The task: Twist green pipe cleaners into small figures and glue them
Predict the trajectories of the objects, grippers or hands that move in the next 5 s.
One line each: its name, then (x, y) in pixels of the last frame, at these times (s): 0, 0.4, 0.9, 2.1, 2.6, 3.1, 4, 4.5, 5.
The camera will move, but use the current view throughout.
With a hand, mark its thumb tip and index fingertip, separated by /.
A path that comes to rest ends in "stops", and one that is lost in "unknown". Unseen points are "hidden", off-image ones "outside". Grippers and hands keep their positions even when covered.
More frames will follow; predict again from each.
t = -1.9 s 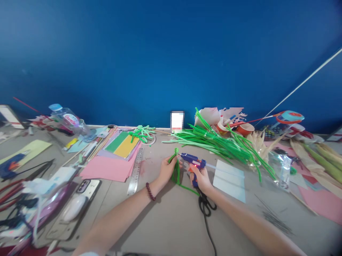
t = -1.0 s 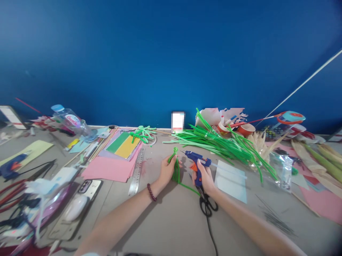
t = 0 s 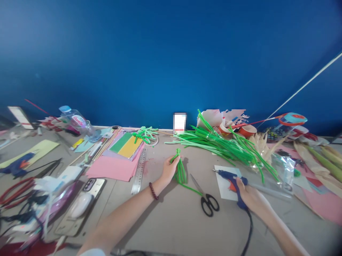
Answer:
blue hot glue gun: (228, 176) (229, 180) (220, 174) (225, 173) stops

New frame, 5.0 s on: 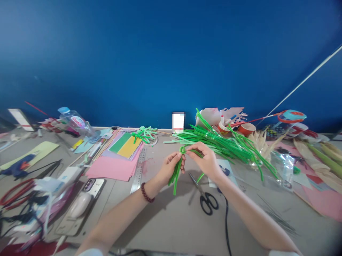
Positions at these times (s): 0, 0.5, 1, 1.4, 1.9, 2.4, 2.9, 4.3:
green pipe cleaner figure: (180, 162) (180, 164) (181, 157) (179, 162) (180, 162) (178, 162) (178, 162) (179, 154)
left hand: (183, 154)/(184, 160) (184, 158)/(185, 162) (184, 155)/(185, 157) (182, 154)/(183, 156) (182, 154)/(184, 159) (181, 153)/(181, 159) (180, 152)/(182, 160) (184, 157)/(179, 151)

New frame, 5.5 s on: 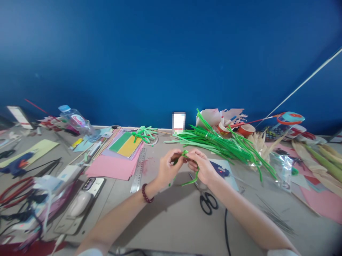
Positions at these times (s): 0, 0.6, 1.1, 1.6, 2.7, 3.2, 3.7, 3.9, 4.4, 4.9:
green pipe cleaner figure: (181, 156) (181, 156) (179, 158) (179, 161) (180, 162) (182, 156) (178, 160) stops
left hand: (184, 157)/(182, 154) (184, 155)/(181, 152) (183, 152)/(182, 153) (183, 153)/(183, 157) (187, 157)/(186, 156) (184, 153)/(184, 157) (182, 152)/(182, 157) (183, 152)/(184, 158) (184, 155)/(185, 162) (184, 152)/(183, 157)
right hand: (187, 154)/(192, 158) (187, 152)/(186, 152) (186, 153)/(186, 152) (185, 153)/(187, 150) (187, 151)/(185, 149) (187, 152)/(183, 145) (187, 151)/(185, 146) (187, 151)/(183, 147) (187, 154)/(179, 148) (186, 151)/(181, 149)

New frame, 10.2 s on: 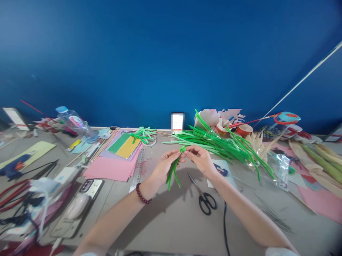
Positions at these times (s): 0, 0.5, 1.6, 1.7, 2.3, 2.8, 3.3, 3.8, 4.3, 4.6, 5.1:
green pipe cleaner figure: (176, 162) (177, 162) (176, 163) (176, 163) (178, 162) (176, 164) (178, 163) (182, 152) (181, 155) stops
left hand: (182, 153)/(181, 153) (182, 154)/(182, 154) (181, 153)/(180, 158) (181, 153)/(180, 159) (181, 152)/(183, 159) (182, 153)/(183, 161) (183, 154)/(185, 159) (182, 155)/(182, 154) (181, 154)/(181, 157) (184, 157)/(182, 150) (180, 154)/(182, 153)
right hand: (185, 152)/(186, 152) (185, 153)/(186, 152) (184, 154)/(180, 147) (183, 154)/(180, 149) (183, 155)/(183, 151) (184, 155)/(183, 152) (185, 154)/(185, 152) (185, 156)/(183, 153) (183, 157)/(182, 156) (184, 154)/(186, 152) (186, 153)/(184, 154)

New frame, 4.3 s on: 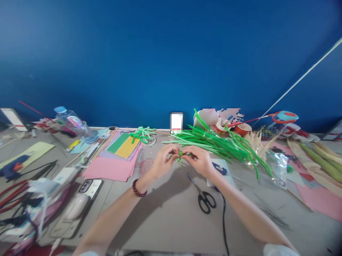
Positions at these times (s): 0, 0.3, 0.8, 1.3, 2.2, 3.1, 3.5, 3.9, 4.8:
green pipe cleaner figure: (180, 154) (179, 154) (179, 154) (180, 154) (177, 162) (173, 161) (173, 164) (175, 163) (177, 159)
right hand: (182, 156)/(181, 155) (183, 153)/(184, 151) (185, 153)/(183, 153) (187, 153)/(185, 152) (185, 153)/(181, 151) (183, 153)/(184, 154) (184, 153)/(180, 147) (184, 153)/(181, 153) (182, 155)/(184, 154)

